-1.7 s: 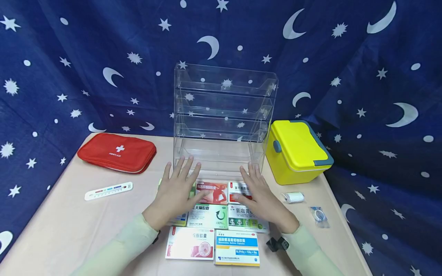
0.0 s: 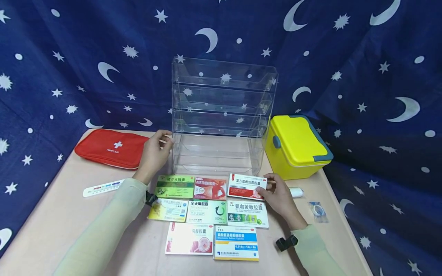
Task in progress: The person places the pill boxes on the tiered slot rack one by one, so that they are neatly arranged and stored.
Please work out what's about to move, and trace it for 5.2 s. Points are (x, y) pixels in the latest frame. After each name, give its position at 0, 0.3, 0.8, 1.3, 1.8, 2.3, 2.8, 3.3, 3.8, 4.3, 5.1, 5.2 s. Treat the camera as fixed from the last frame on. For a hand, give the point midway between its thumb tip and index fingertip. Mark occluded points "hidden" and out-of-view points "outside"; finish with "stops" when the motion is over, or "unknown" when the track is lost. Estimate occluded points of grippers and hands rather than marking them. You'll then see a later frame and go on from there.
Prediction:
white and red pill box: (247, 186) (248, 187) (246, 178) (226, 103) (214, 58) (201, 67) stops
right hand: (266, 184) (267, 187) (269, 175) (253, 98) (238, 50) (224, 57) (225, 58) (250, 114) (268, 197) (266, 205) stops

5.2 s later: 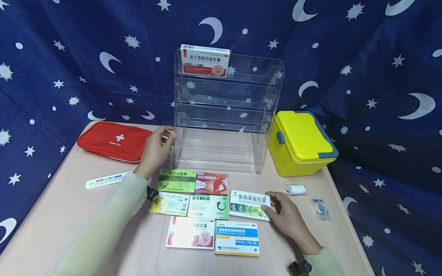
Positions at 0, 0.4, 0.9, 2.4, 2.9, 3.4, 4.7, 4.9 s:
white pill box with green picture band: (250, 205) (251, 203) (252, 205) (257, 48) (256, 63) (254, 63) (257, 66) (257, 66)
right hand: (269, 202) (271, 200) (274, 205) (286, 37) (284, 48) (282, 50) (283, 94) (268, 137)

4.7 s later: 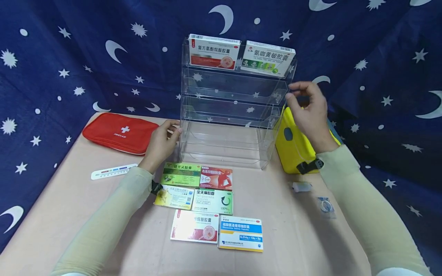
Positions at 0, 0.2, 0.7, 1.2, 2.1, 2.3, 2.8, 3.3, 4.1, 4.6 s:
blue, white and yellow pill box: (241, 234) (241, 234) (241, 234) (241, 233) (243, 231) (243, 229) (244, 232) (247, 222) (217, 70) (208, 73)
right hand: (295, 89) (277, 133) (262, 208) (260, 229) (264, 226) (265, 225) (266, 233) (268, 217) (241, 63) (227, 63)

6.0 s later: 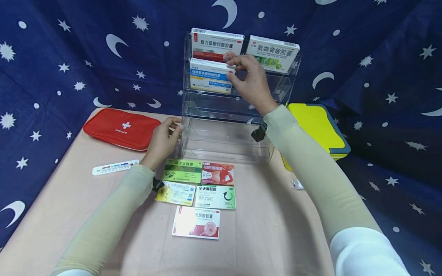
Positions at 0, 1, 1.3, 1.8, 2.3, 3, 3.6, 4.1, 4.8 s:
white and green pill box with ring logo: (215, 197) (215, 197) (216, 197) (217, 198) (217, 198) (219, 199) (255, 115) (264, 70) (260, 77)
right hand: (232, 67) (234, 193) (235, 197) (237, 199) (238, 198) (242, 201) (284, 121) (293, 63) (286, 66)

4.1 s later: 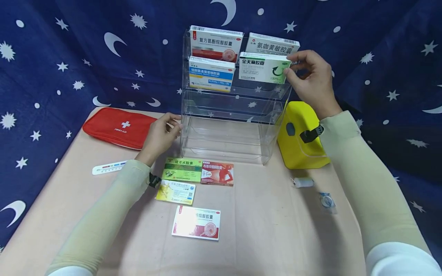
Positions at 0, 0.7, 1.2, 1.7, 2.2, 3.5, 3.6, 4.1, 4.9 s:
white and green pill box with ring logo: (264, 68) (260, 75) (261, 80) stops
white and red pill box: (196, 223) (196, 223) (196, 223) (196, 223) (196, 223) (197, 221) (197, 221) (198, 222) (218, 99)
right hand: (293, 61) (286, 64) (288, 72) (287, 74) (231, 187) (216, 216) (217, 216) (218, 221) (242, 100)

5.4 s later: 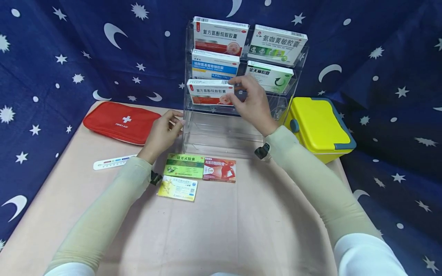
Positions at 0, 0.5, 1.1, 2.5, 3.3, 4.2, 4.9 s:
small red pill box: (220, 169) (220, 169) (220, 169) (223, 174) (225, 169) (244, 135) (257, 98)
right hand: (231, 87) (231, 92) (238, 97) (241, 168) (243, 167) (265, 136) (278, 93)

